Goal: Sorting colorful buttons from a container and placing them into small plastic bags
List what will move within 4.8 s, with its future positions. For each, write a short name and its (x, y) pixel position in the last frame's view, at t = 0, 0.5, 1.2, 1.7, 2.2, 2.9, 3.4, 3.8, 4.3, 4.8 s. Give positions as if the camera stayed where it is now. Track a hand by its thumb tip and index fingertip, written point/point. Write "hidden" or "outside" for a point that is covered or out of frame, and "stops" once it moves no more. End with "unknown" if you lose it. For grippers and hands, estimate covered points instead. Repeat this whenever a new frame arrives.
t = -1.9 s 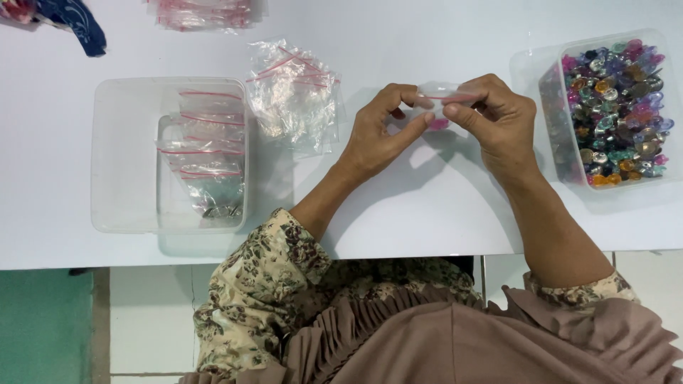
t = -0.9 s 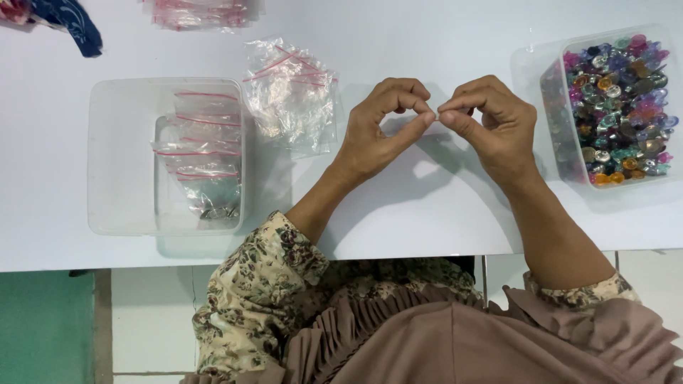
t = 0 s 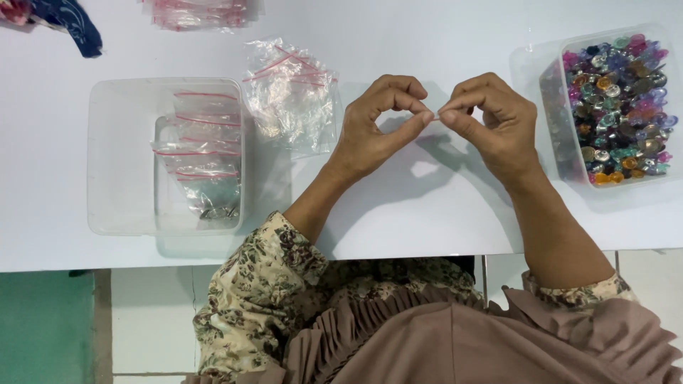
small zip bag of pink buttons: (435, 118) (438, 117) (435, 123) (434, 122) (413, 119) (334, 181) (195, 209) (200, 210) (179, 224) (194, 212)
left hand: (427, 116)/(424, 115) (428, 116)/(425, 112) (427, 113)/(426, 111) (423, 106)/(423, 104) (408, 92)/(406, 91) (280, 201)/(276, 196) (126, 218)/(126, 208) (135, 224)/(142, 213) (133, 230)/(136, 216) (162, 203)/(164, 191)
right hand: (443, 113)/(446, 111) (448, 108)/(449, 102) (406, 143)/(414, 135) (396, 146)/(405, 143) (407, 134)/(416, 147) (326, 197)/(313, 184) (184, 229)/(191, 227) (207, 216)/(208, 197) (193, 176)/(192, 168) (203, 176)/(189, 134)

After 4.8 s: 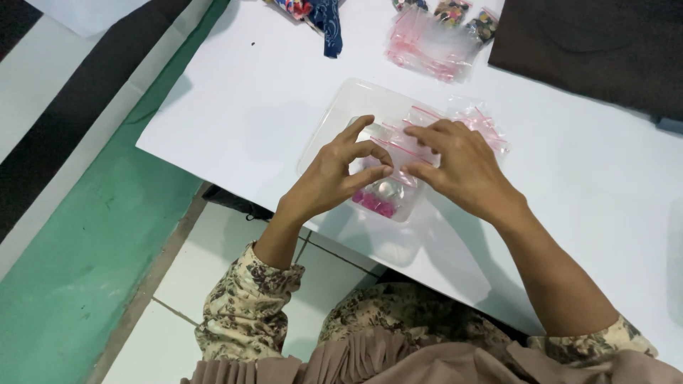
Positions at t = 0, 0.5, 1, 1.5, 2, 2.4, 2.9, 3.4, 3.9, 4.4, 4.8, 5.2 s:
small zip bag of pink buttons: (381, 191) (403, 171) stops
left hand: (392, 173)/(390, 165) (400, 165)/(401, 132) (558, 202)/(588, 169) outside outside (670, 321)/outside outside outside outside outside outside outside
right hand: (404, 169)/(408, 136) (410, 159)/(409, 133) (575, 201)/(567, 173) outside outside outside outside outside outside outside outside outside

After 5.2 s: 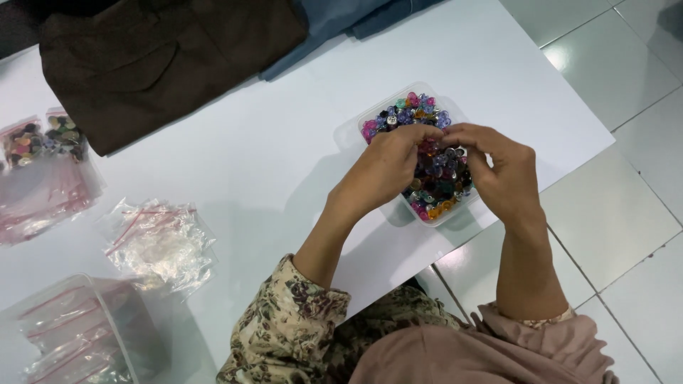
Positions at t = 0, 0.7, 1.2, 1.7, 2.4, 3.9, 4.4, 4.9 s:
handful of mixed colorful buttons: (440, 158) hidden hidden hidden hidden hidden (422, 129) (420, 142)
left hand: (416, 145)/(442, 130) (389, 135)/(395, 102) (384, 137)/(398, 111) (389, 136)/(397, 108) (392, 137)/(402, 112) (401, 163)/(397, 139) (404, 150)/(405, 116) (408, 157)/(426, 120)
right hand: (468, 144)/(447, 138) (422, 164)/(411, 150) (404, 148)/(398, 121) (466, 127)/(457, 103) (499, 135)/(491, 125) (444, 172)/(416, 128) (432, 138)/(426, 114) (434, 150)/(432, 126)

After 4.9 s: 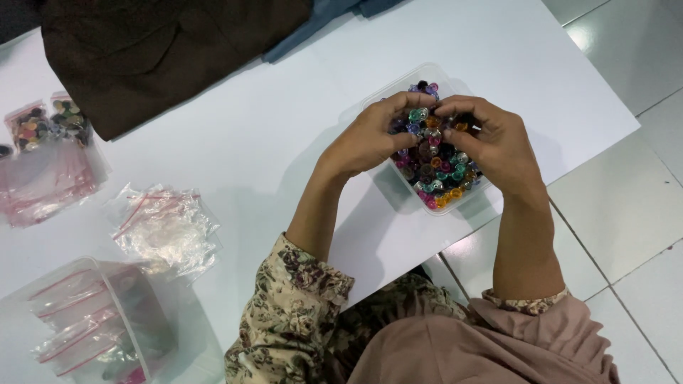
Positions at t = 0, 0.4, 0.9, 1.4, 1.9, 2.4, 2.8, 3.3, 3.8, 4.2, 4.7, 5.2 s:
orange button: hidden hidden hidden hidden hidden hidden (417, 128) hidden hidden hidden (288, 179) (288, 179)
orange button: hidden hidden hidden hidden hidden (458, 128) (451, 130) (365, 154) (297, 172) stops
left hand: (415, 141)/(435, 101) (410, 141)/(437, 99) (414, 142)/(443, 99) (412, 143)/(447, 102) (414, 127)/(439, 100) (420, 126)/(427, 120) (417, 136)/(417, 119) (304, 176)/(297, 169) (284, 178)/(285, 162) (340, 186)/(341, 172) (446, 182)/(434, 192) (433, 171)/(430, 176)
right hand: (444, 134)/(442, 108) (445, 139)/(440, 115) (448, 139)/(442, 114) (454, 135)/(445, 113) (462, 132)/(453, 112) (455, 131)/(455, 101) (448, 135)/(451, 101) (314, 183)/(296, 164) (314, 172)/(285, 160) (379, 203)/(368, 190) (457, 194)/(453, 183) (457, 175)/(449, 172)

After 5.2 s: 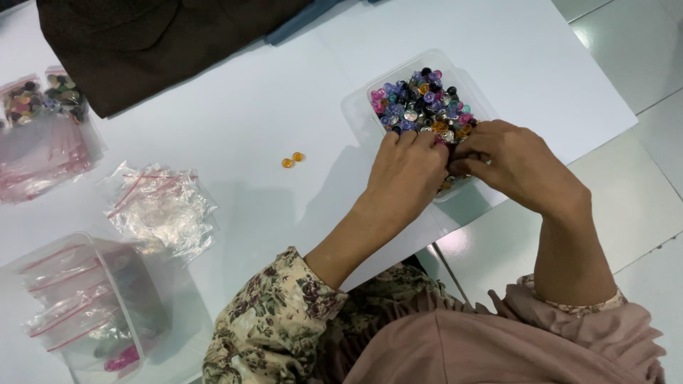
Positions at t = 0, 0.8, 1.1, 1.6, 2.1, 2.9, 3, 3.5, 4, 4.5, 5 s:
orange button: hidden hidden hidden hidden hidden (297, 195) (295, 198) (307, 204) (315, 216) (325, 229) (325, 229)
orange button: hidden hidden hidden hidden (448, 124) (310, 189) (314, 194) (320, 198) (323, 200) stops
left hand: (436, 160)/(432, 164) (290, 170)/(288, 169) (290, 177)/(285, 173) (403, 131)/(412, 121) (440, 131)/(438, 120) (297, 198)/(295, 188) (295, 202)/(293, 196) (304, 210)/(301, 202) (371, 186)/(376, 173) (460, 140)/(454, 131) (455, 149)/(453, 136)
right hand: (459, 163)/(452, 161) (315, 171)/(311, 166) (317, 169)/(311, 162) (433, 132)/(429, 124) (453, 126)/(451, 117) (314, 195)/(307, 184) (317, 197)/(309, 187) (327, 199)/(318, 192) (408, 194)/(397, 186) (477, 130)/(470, 120) (474, 135)/(473, 123)

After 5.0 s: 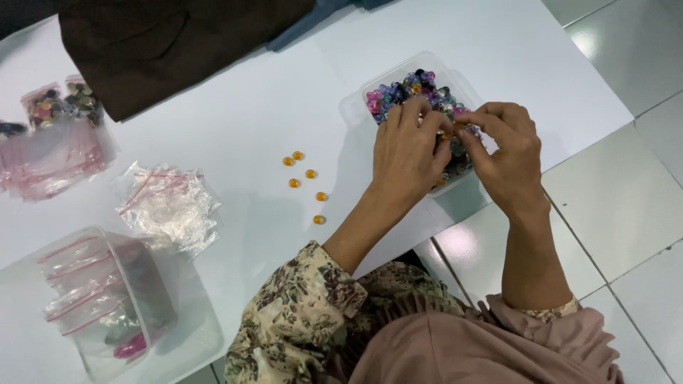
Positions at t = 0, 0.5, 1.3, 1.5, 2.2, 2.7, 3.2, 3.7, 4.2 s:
orange button: hidden (322, 210) (306, 226) stops
orange button: (457, 127) (345, 205) (332, 215) (332, 215) (332, 215) (332, 215) hidden hidden hidden
orange button: hidden hidden hidden hidden hidden hidden (416, 139) (304, 224) (299, 239)
orange button: hidden hidden hidden hidden hidden hidden (458, 126) (341, 216) (319, 238)
left hand: (444, 143)/(441, 131) (322, 217)/(316, 205) (320, 215)/(314, 197) (371, 182)/(372, 169) (424, 121)/(426, 119) (423, 126)/(428, 117) (412, 143)/(411, 130) (304, 230)/(297, 218) (284, 239)/(279, 226)
right hand: (461, 129)/(459, 117) (344, 211)/(340, 198) (344, 219)/(335, 208) (391, 195)/(385, 186) (473, 124)/(469, 119) (464, 127)/(467, 119) (459, 125)/(464, 118) (345, 217)/(340, 210) (313, 228)/(309, 222)

